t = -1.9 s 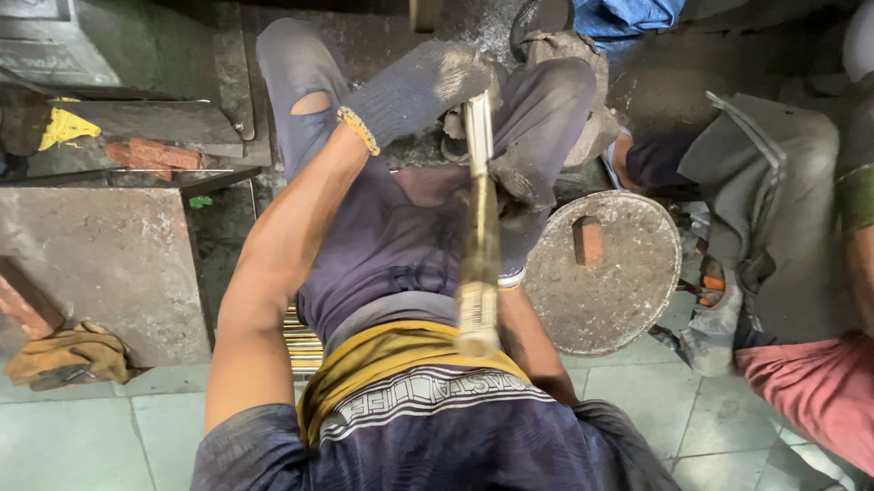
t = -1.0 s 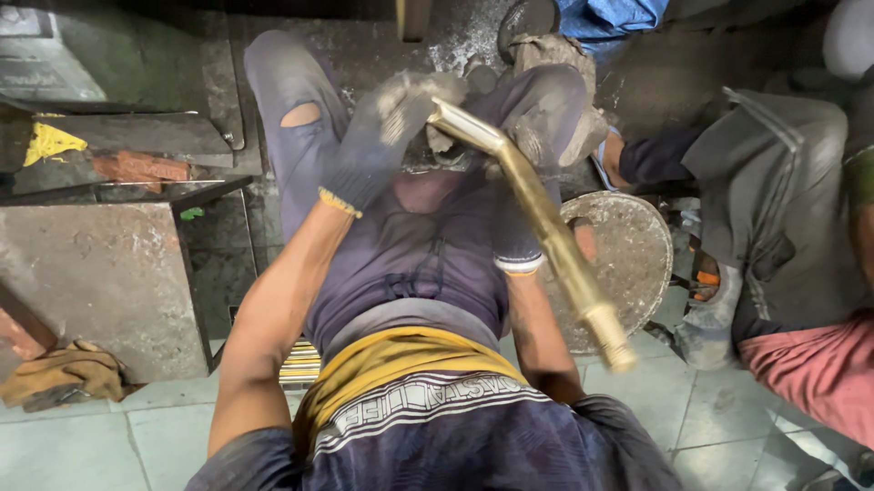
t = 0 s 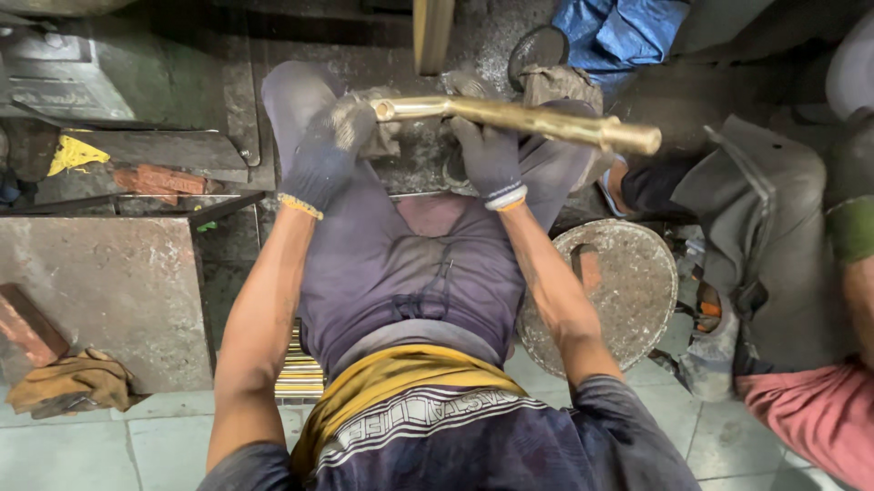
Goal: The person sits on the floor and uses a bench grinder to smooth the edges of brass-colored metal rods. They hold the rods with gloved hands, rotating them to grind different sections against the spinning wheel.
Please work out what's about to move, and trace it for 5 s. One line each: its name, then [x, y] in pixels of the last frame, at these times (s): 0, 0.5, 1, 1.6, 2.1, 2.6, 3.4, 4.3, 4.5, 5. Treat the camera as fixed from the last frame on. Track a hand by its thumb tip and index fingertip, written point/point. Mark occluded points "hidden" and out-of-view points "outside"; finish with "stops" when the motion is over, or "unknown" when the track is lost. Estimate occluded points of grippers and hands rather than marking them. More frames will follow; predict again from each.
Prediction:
L-shaped brass rod: [512, 117] [500, 81] [527, 65] [502, 36] [469, 23] [479, 27] [500, 29] [505, 21] [494, 24] [483, 41]
grey padding rag: [384, 136] [380, 111] [410, 106] [399, 104] [379, 103] [401, 105] [423, 111] [433, 109] [427, 110] [416, 111]
grey padding rag: hidden hidden hidden hidden hidden hidden [473, 111] [472, 110] [465, 109] [454, 109]
left hand: [369, 113]/[374, 115] [365, 85]/[378, 89] [398, 76]/[408, 89] [385, 78]/[401, 82] [366, 72]/[381, 76] [385, 74]/[400, 91] [392, 107]/[400, 71] [398, 74]/[409, 87] [399, 79]/[404, 89] [392, 76]/[392, 79]
right hand: [457, 129]/[459, 117] [447, 100]/[449, 95] [473, 93]/[481, 68] [468, 81]/[470, 66] [447, 69]/[449, 67] [466, 68]/[466, 70] [486, 78]/[488, 72] [489, 74]/[488, 74] [484, 69]/[484, 67] [474, 65]/[471, 58]

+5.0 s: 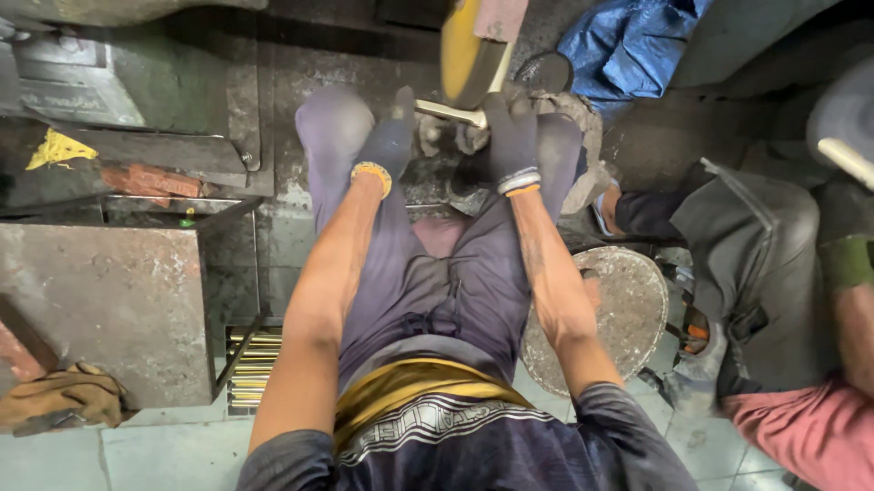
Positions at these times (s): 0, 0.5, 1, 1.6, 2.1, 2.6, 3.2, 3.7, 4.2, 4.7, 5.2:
L-shaped brass rod: [501, 74] [516, 73] [465, 113] [560, 158] [555, 258] [580, 198] [479, 98] [477, 78] [476, 76] [478, 82] [534, 176]
grey padding rag: [429, 134] [444, 135] [429, 131] [426, 168] [461, 202] [441, 173] [412, 151] [408, 129] [407, 127] [413, 134] [416, 163]
grey padding rag: [470, 138] [485, 141] [472, 134] [501, 177] [528, 217] [523, 196] [471, 154] [469, 142] [467, 129] [460, 139] [508, 186]
left hand: [409, 99]/[406, 100] [417, 126]/[420, 102] [408, 92]/[402, 100] [432, 144]/[443, 127] [462, 175]/[476, 171] [429, 192]/[436, 184] [406, 119]/[409, 117] [398, 99]/[398, 93] [381, 127]/[396, 99] [401, 91]/[408, 102] [412, 180]/[409, 158]
right hand: [493, 98]/[490, 91] [506, 119]/[503, 102] [493, 95]/[486, 83] [503, 208]/[568, 175] [504, 248]/[516, 231] [510, 232]/[531, 205] [476, 128]/[466, 120] [472, 104]/[467, 97] [479, 98]/[474, 100] [475, 99]/[470, 102] [498, 223]/[526, 183]

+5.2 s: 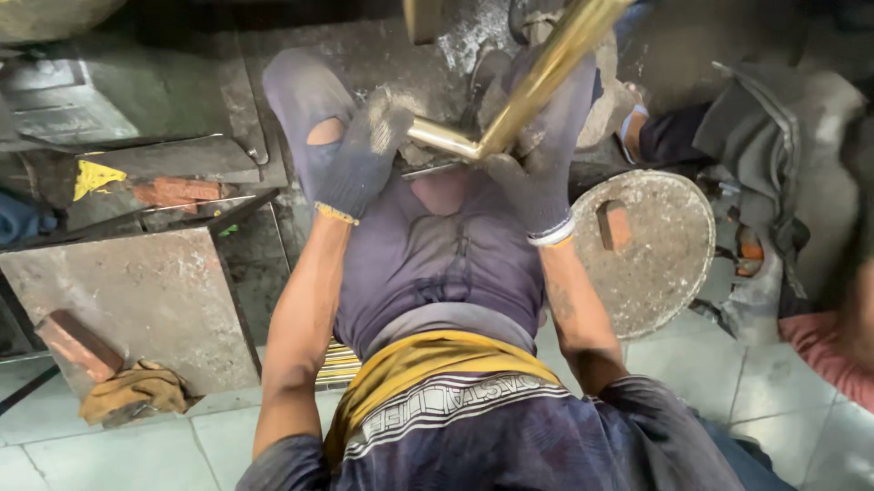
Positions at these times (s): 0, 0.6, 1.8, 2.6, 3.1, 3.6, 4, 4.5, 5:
L-shaped brass rod: [530, 95] [542, 123] [444, 152] [382, 105] [375, 78] [374, 76] [374, 78] [386, 101] [402, 142]
grey padding rag: [403, 109] [423, 131] [385, 95] [317, 93] [340, 106] [342, 106] [343, 109] [298, 95] [301, 115]
grey padding rag: [494, 109] [525, 127] [501, 183] [459, 122] [441, 97] [440, 96] [442, 96] [462, 111] [509, 105]
left hand: [402, 129]/[395, 105] [409, 143]/[402, 119] [361, 62]/[398, 85] [307, 97]/[317, 102] [315, 59]/[315, 73] [313, 62]/[300, 65] [313, 63]/[310, 69] [308, 112]/[319, 112] [318, 158]/[313, 146]
right hand: [491, 155]/[514, 101] [516, 171]/[517, 145] [516, 205]/[473, 185] [471, 86]/[462, 77] [458, 71]/[445, 59] [451, 80]/[450, 61] [444, 78]/[442, 63] [479, 84]/[466, 63] [510, 129]/[502, 98]

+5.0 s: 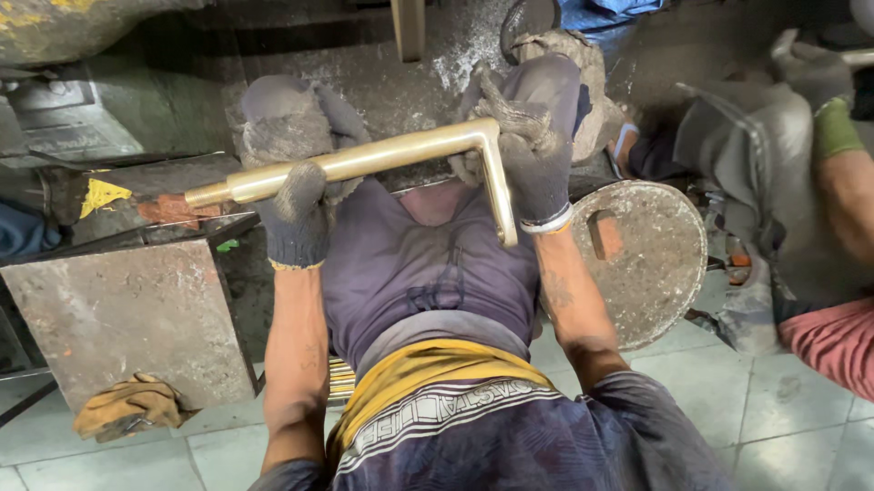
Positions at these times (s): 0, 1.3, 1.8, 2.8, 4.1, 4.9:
L-shaped brass rod: [389, 153] [586, 167] [532, 189] [484, 75] [478, 11] [442, 9]
grey padding rag: [294, 130] [419, 92] [398, 171] [369, 109] [371, 96] [358, 90]
grey padding rag: [489, 116] [508, 140] [473, 157] hidden hidden [427, 96]
left hand: [309, 169]/[305, 159] [435, 120]/[436, 56] [387, 153]/[391, 133] [358, 84]/[366, 64] [355, 76]/[366, 71] [348, 77]/[359, 72]
right hand: [491, 138]/[483, 110] [495, 174]/[500, 156] [483, 159]/[487, 143] [440, 92]/[448, 77] [443, 76]/[441, 71] [430, 67]/[435, 69]

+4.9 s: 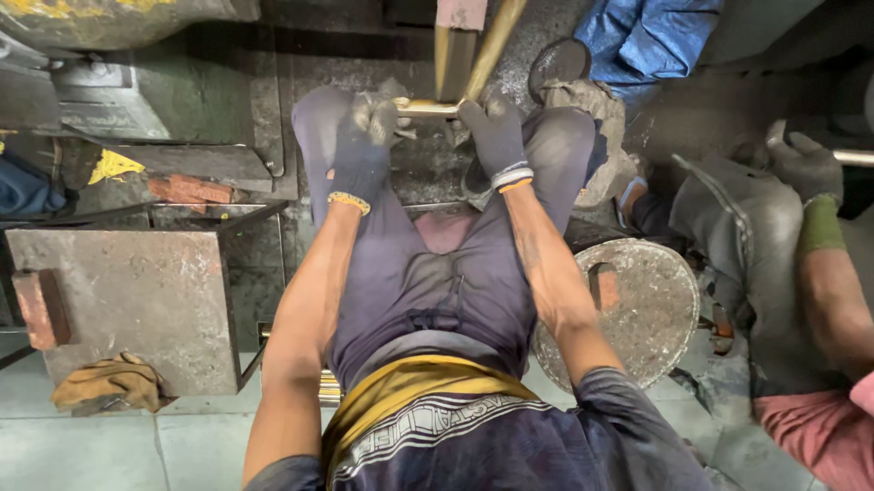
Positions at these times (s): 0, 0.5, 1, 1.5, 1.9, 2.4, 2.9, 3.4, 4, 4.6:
L-shaped brass rod: [488, 57] [507, 63] [481, 61] [491, 61] [477, 75] [500, 59] [509, 119] [534, 250] [539, 173] [478, 88]
grey padding rag: [397, 120] [425, 127] [403, 124] [421, 129] [404, 123] [430, 126] [438, 162] [427, 224] [409, 208] [411, 158]
grey padding rag: [457, 131] [482, 135] [459, 131] [471, 134] [457, 127] [481, 131] [480, 187] [522, 205] [502, 172] [465, 157]
left hand: [390, 107]/[400, 102] [419, 108]/[426, 108] [395, 104]/[404, 106] [405, 105]/[408, 96] [397, 94]/[406, 96] [418, 104]/[416, 103] [431, 133]/[435, 131] [429, 207]/[436, 197] [409, 188]/[411, 178] [401, 121]/[403, 122]
right hand: [466, 105]/[470, 107] [491, 106]/[489, 111] [468, 97]/[458, 103] [483, 102]/[476, 102] [470, 93]/[458, 101] [495, 97]/[487, 109] [480, 169]/[493, 166] [497, 250]/[542, 221] [488, 212]/[497, 195] [469, 131]/[463, 124]

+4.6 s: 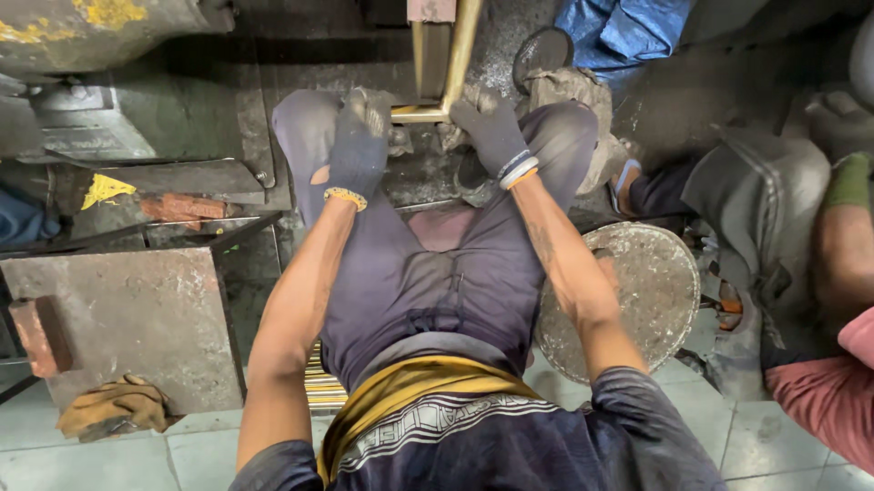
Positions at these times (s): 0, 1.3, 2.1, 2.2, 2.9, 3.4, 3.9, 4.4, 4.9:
L-shaped brass rod: [459, 61] [465, 55] [463, 64] [465, 66] [522, 134] [545, 213] [482, 86] [467, 70] [465, 65]
grey padding rag: [397, 139] [409, 123] [407, 129] [408, 130] [414, 142] [402, 171] [409, 157] [415, 142] [418, 140]
grey padding rag: [452, 134] [448, 121] [457, 129] [456, 130] [519, 184] [505, 161] [458, 137] [454, 153] [451, 168]
left hand: [384, 101]/[387, 103] [403, 95]/[407, 84] [384, 118]/[392, 88] [392, 106]/[398, 100] [415, 151]/[413, 139] [409, 196]/[413, 192] [394, 129]/[396, 125] [395, 113]/[396, 110] [396, 115]/[397, 111]
right hand: [454, 107]/[448, 101] [460, 93]/[457, 82] [469, 95]/[465, 98] [467, 95]/[465, 100] [487, 200]/[504, 159] [492, 200]/[500, 179] [455, 125]/[452, 115] [455, 106]/[452, 91] [457, 104]/[453, 89]

